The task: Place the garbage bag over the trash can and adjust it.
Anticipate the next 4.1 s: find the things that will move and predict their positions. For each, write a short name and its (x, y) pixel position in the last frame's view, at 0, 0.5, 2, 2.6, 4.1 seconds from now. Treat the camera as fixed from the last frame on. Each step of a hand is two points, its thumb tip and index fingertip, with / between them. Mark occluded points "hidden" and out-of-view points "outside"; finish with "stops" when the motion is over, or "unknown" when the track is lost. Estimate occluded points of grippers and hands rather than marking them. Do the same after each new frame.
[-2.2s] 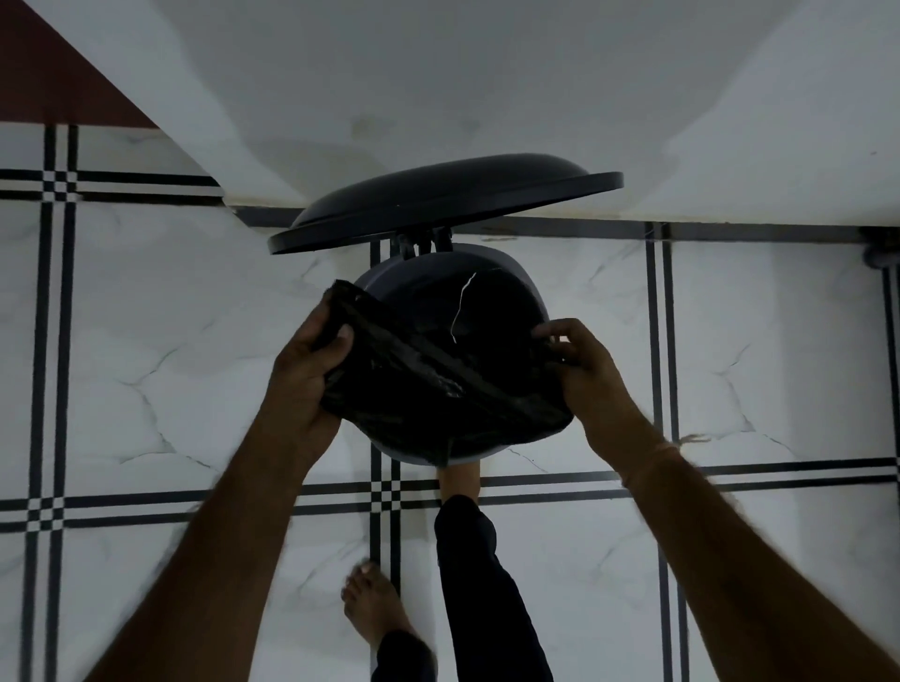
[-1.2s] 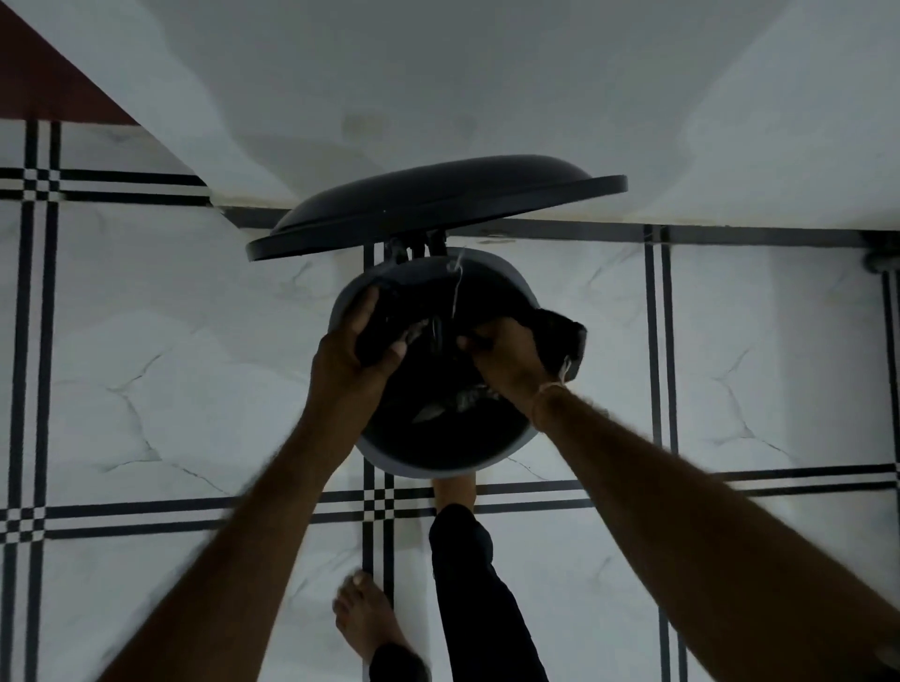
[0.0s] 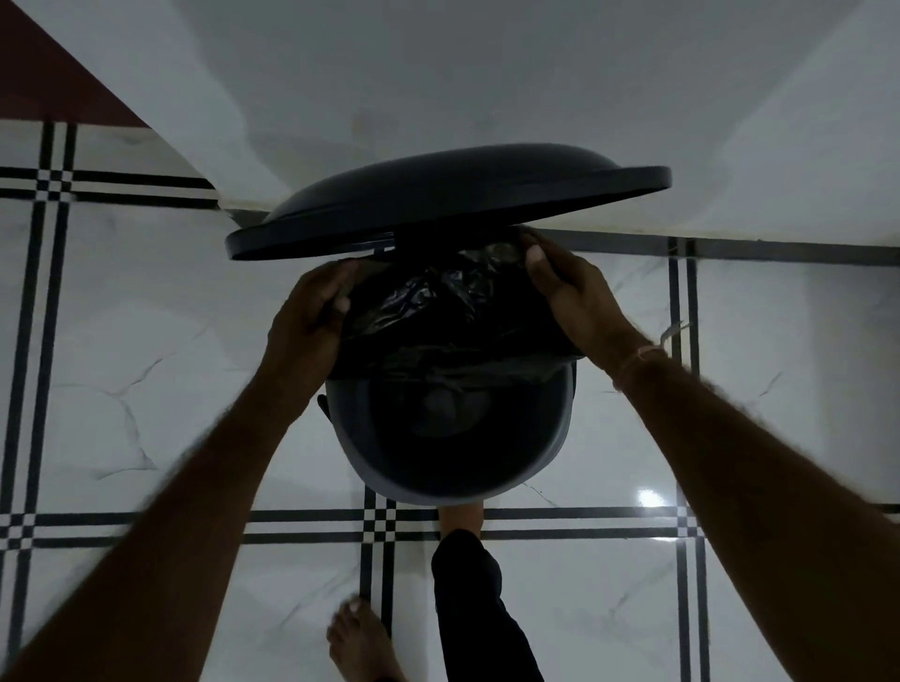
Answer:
black garbage bag: (450, 312) (449, 330) (449, 374) (449, 379) (445, 373)
left hand: (344, 299)/(355, 263) (327, 322)/(351, 323) (305, 418)/(336, 427) (330, 442)/(356, 448) (337, 311)/(347, 324)
right hand: (528, 252)/(515, 239) (557, 307)/(536, 335) (592, 404)/(553, 392) (587, 440)/(558, 431) (544, 297)/(531, 323)

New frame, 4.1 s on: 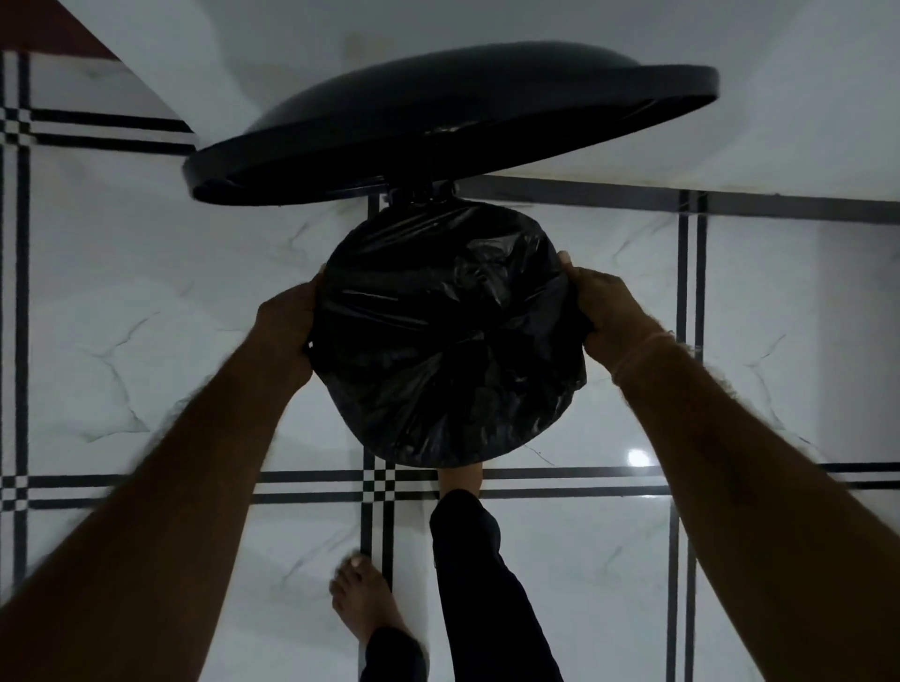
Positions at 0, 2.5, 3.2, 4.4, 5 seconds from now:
left hand: (331, 265)/(342, 280) (301, 288)/(331, 337) (330, 391)/(339, 409) (328, 370)/(345, 375) (319, 367)/(339, 380)
right hand: (554, 252)/(538, 279) (414, 335)/(416, 327) (432, 464)/(440, 427) (573, 388)/(543, 383) (582, 355)/(557, 355)

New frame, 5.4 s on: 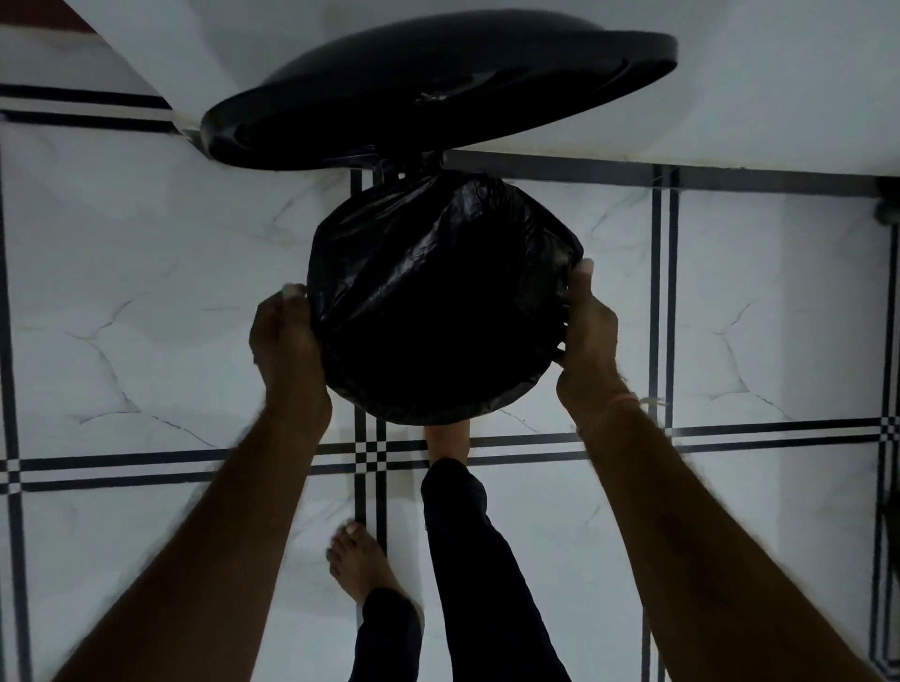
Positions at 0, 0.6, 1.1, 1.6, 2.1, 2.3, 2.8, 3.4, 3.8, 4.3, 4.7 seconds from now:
left hand: (306, 292)/(314, 291) (327, 256)/(334, 257) (331, 216)/(348, 221) (330, 218)/(340, 230) (334, 227)/(328, 249) (336, 233)/(336, 239) (332, 207)/(339, 221) (345, 210)/(362, 216) (315, 212)/(332, 252) (304, 226)/(342, 260) (342, 287)/(341, 290)
right hand: (582, 267)/(546, 292) (550, 251)/(538, 279) (539, 227)/(536, 274) (403, 319)/(408, 297) (357, 496)/(372, 485) (441, 297)/(437, 283) (518, 193)/(513, 224) (500, 172)/(500, 215) (535, 204)/(541, 249) (550, 210)/(522, 249) (560, 282)/(538, 303)

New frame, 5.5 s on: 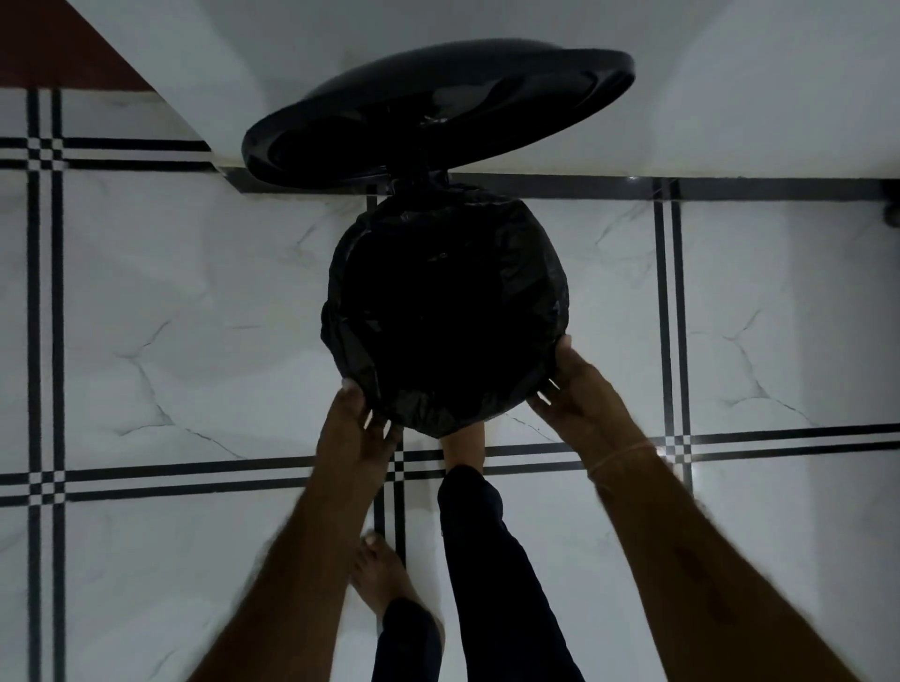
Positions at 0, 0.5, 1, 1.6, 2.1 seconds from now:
left hand: (358, 381)/(374, 375) (381, 378)/(393, 375) (343, 368)/(371, 366) (370, 389)/(391, 379) (264, 231)/(312, 256)
right hand: (560, 337)/(536, 336) (547, 364)/(517, 364) (543, 368)/(521, 361) (547, 371)/(511, 369) (593, 228)/(590, 232)

